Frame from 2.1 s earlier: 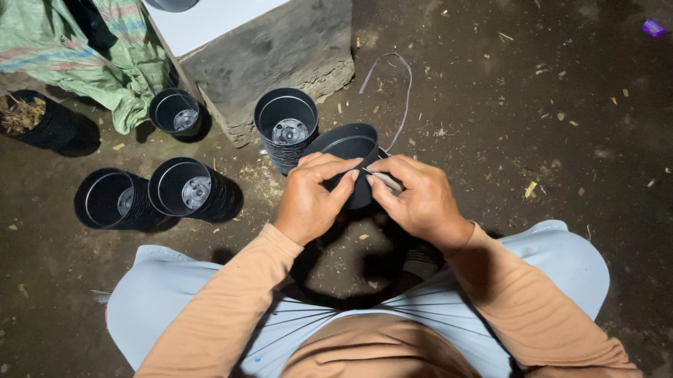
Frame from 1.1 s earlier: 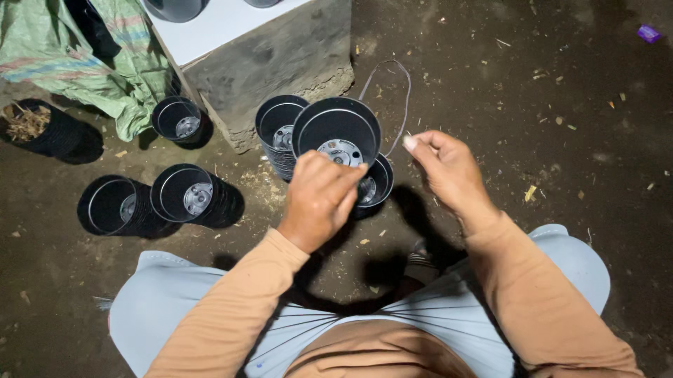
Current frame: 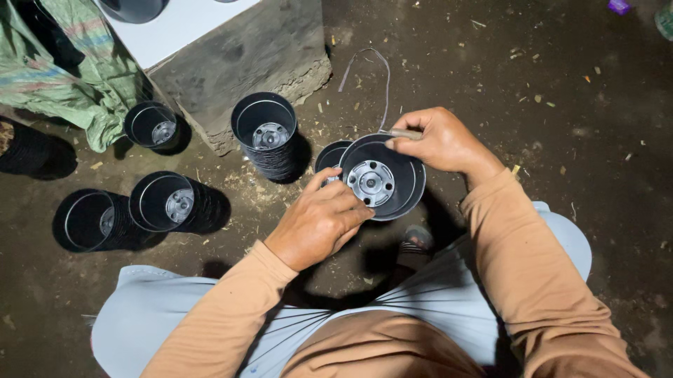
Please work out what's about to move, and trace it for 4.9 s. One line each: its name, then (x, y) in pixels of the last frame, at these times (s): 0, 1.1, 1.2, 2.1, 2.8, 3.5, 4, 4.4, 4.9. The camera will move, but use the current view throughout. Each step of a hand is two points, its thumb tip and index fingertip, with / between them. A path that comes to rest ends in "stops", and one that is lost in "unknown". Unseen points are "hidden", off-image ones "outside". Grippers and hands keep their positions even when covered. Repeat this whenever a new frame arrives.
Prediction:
small wooden-handled blade tool: (405, 133) (361, 183) (362, 183) (369, 169) (386, 166) (394, 155) (370, 174) (370, 176) (365, 182)
black plastic plant pot: (382, 176) (326, 167) (327, 167) (319, 140) (258, 123) stops
black plastic plant pot: (332, 162) (332, 162) (332, 162) (332, 162) (331, 176) (329, 168) (327, 182) (328, 184) (311, 167)
left hand: (357, 228)/(370, 217) (333, 177)/(336, 165) (333, 178)/(336, 166) (332, 183)/(343, 162) (346, 207)/(346, 194) (343, 180)/(345, 173) (337, 173)/(341, 161) (338, 174)/(341, 163) (342, 183)/(346, 171)
right hand: (392, 146)/(392, 143) (348, 185)/(348, 172) (349, 186)/(349, 174) (361, 173)/(357, 170) (372, 168)/(370, 162) (382, 155)/(380, 145) (357, 176)/(357, 164) (359, 180)/(357, 167) (354, 182)/(356, 172)

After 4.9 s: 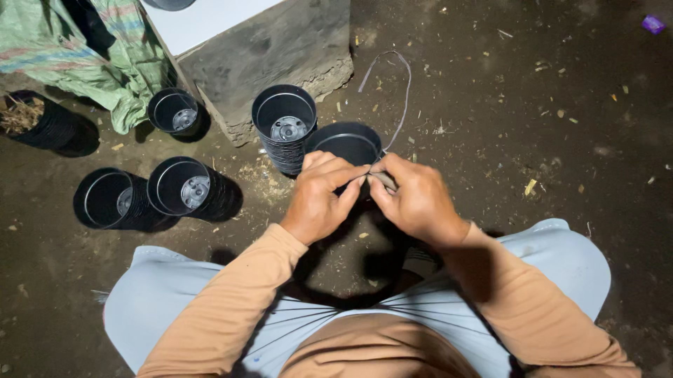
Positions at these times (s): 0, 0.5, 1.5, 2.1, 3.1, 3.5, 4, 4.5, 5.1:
small wooden-handled blade tool: (384, 181) (412, 135) (425, 119) (380, 177) (407, 155) (418, 138) (427, 139) (381, 178) (377, 182)
black plastic plant pot: (344, 156) (337, 128) (366, 151) (346, 164) (327, 140) (376, 168) (402, 181) (342, 163) (341, 167)
left hand: (360, 180)/(365, 168) (355, 178)/(362, 162) (360, 184)/(365, 176) (347, 171)/(350, 160) (342, 178)/(348, 161) (391, 221)/(396, 198) (372, 226)/(383, 217) (344, 174)/(347, 164) (344, 176)/(347, 166)
right hand: (372, 180)/(375, 170) (405, 136)/(406, 147) (418, 122)/(416, 114) (367, 178)/(366, 166) (400, 157)/(390, 153) (401, 143)/(401, 141) (414, 150)/(412, 145) (368, 180)/(369, 165) (362, 182)/(363, 170)

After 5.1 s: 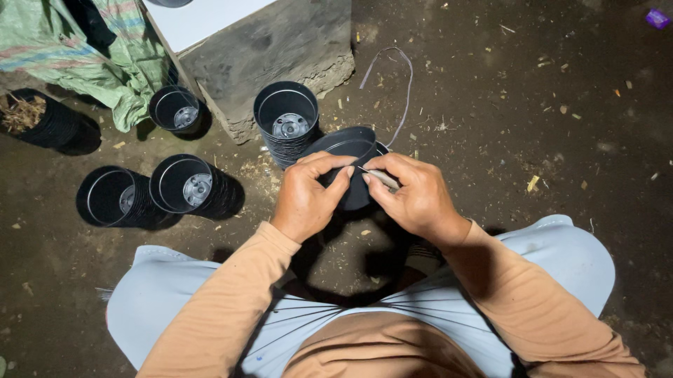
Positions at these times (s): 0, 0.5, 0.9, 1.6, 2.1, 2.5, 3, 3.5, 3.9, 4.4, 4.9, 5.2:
small wooden-handled blade tool: (382, 178) (379, 183) (392, 171) (416, 167) (422, 160) (402, 167) (393, 171) (383, 176) (401, 167) (415, 137) (433, 138) (424, 123)
black plastic plant pot: (346, 164) (339, 158) (343, 144) (286, 110) stops
black plastic plant pot: (366, 166) (366, 166) (366, 166) (366, 166) (367, 168) (363, 162) (357, 168) (348, 155) (346, 157) (370, 149) (422, 180) (371, 158)
left hand: (349, 173)/(352, 163) (359, 186)/(364, 172) (354, 187)/(363, 172) (363, 200)/(363, 172) (364, 200)/(364, 197) (358, 164)/(361, 151) (358, 169)/(360, 159) (361, 176)/(365, 166) (364, 178)/(369, 167) (390, 205)/(395, 184) (381, 227)/(394, 213) (364, 192)/(368, 184)
right hand: (368, 179)/(368, 167) (367, 182)/(373, 172) (380, 180)/(379, 181) (400, 169)/(401, 167) (405, 160)/(405, 155) (386, 166)/(385, 153) (378, 172)/(378, 158) (372, 175)/(377, 165) (390, 174)/(382, 170) (397, 143)/(401, 145) (419, 152)/(418, 150) (417, 125)/(414, 117)

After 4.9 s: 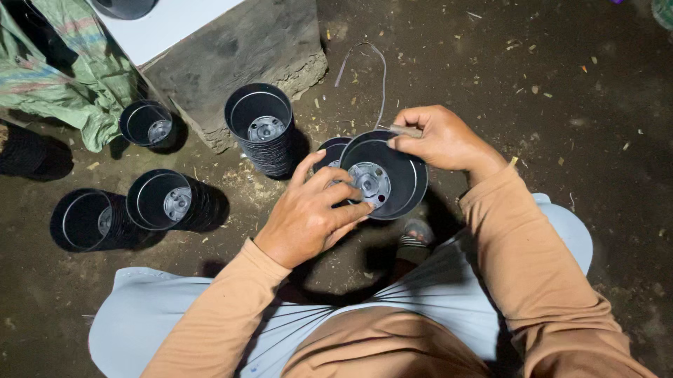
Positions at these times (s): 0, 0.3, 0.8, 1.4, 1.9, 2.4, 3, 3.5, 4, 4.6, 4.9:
small wooden-handled blade tool: (405, 130) (393, 116) (359, 174) (359, 178) (381, 152) (397, 125) (399, 120) (356, 175) (356, 180) (359, 175) (372, 160)
black plastic plant pot: (383, 174) (334, 156) (324, 168) (314, 155) (302, 138) (371, 168) (367, 167) (322, 165) (315, 168) (308, 149) (314, 141)
left hand: (359, 224)/(370, 209) (340, 190)/(342, 182) (325, 174)/(326, 159) (335, 183)/(338, 169) (320, 178)/(326, 164) (368, 225)/(369, 197) (352, 217)/(365, 205) (322, 174)/(324, 161) (326, 179)/(328, 166) (328, 182)/(333, 166) (334, 183)/(344, 162)
right hand: (392, 145)/(392, 143) (386, 119)/(383, 110) (345, 174)/(345, 161) (344, 178)/(349, 168) (376, 156)/(365, 154) (385, 136)/(388, 133) (384, 129)/(383, 122) (342, 176)/(341, 163) (342, 182)/(342, 171) (345, 177)/(347, 170) (361, 170)/(358, 167)

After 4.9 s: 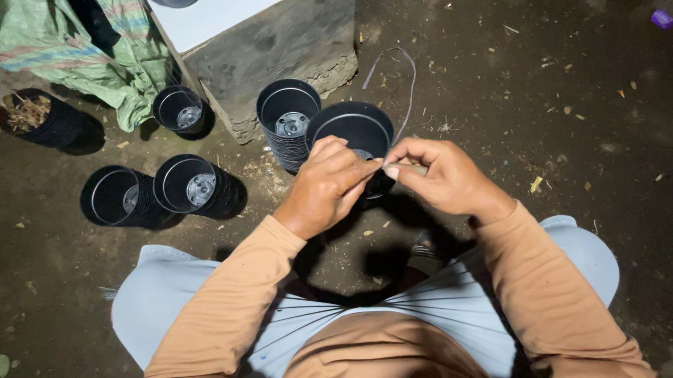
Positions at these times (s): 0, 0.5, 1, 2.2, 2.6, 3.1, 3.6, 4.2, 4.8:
small wooden-handled blade tool: (405, 164) (417, 171) (421, 162) (398, 170) (390, 173) (382, 177) (414, 127) (425, 132) (365, 167)
black plastic plant pot: (349, 140) (286, 85) (287, 107) stops
black plastic plant pot: (368, 168) (368, 168) (368, 168) (361, 161) (345, 156) (327, 140) (308, 112) (389, 151) (303, 125)
left hand: (365, 183)/(379, 164) (316, 126)/(316, 102) (376, 213)/(372, 192) (362, 169)/(364, 153) (358, 174)/(360, 158) (355, 179)/(361, 166) (345, 183)/(353, 163) (353, 217)/(372, 199) (321, 161)/(324, 147)
right hand: (392, 173)/(390, 170) (403, 177)/(400, 176) (407, 166)/(406, 164) (382, 170)/(383, 157) (376, 175)/(376, 163) (368, 180)/(372, 168) (407, 135)/(410, 146) (409, 146)/(419, 143) (353, 168)/(352, 153)

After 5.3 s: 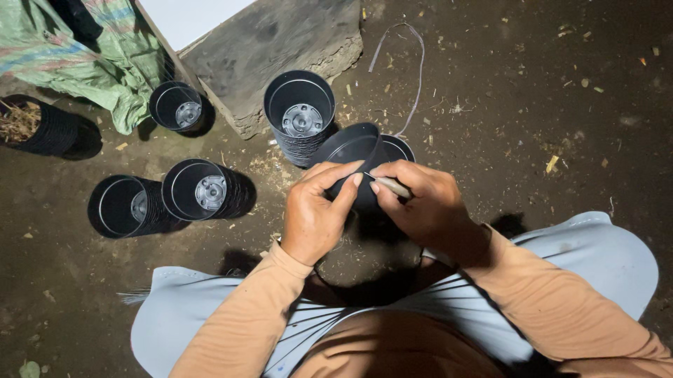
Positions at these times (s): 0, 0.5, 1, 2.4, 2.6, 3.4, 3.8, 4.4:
small wooden-handled blade tool: (391, 186) (391, 185) (408, 185) (432, 131) (435, 116) (377, 185) (375, 187) (395, 180)
black plastic plant pot: (348, 164) (339, 150) (349, 153) (401, 178) (385, 164) (334, 162) (322, 156) (333, 146)
left hand: (358, 179)/(360, 164) (363, 189)/(371, 168) (361, 197)/(376, 174) (379, 231)/(386, 220) (369, 216)/(380, 209) (343, 181)/(346, 167) (347, 190)/(351, 172) (350, 200)/(363, 179)
right hand: (376, 186)/(375, 174) (380, 183)/(381, 177) (395, 191)/(389, 183) (417, 142)/(421, 137) (419, 119)/(419, 113) (362, 186)/(363, 173) (365, 187)/(365, 179) (379, 186)/(376, 186)

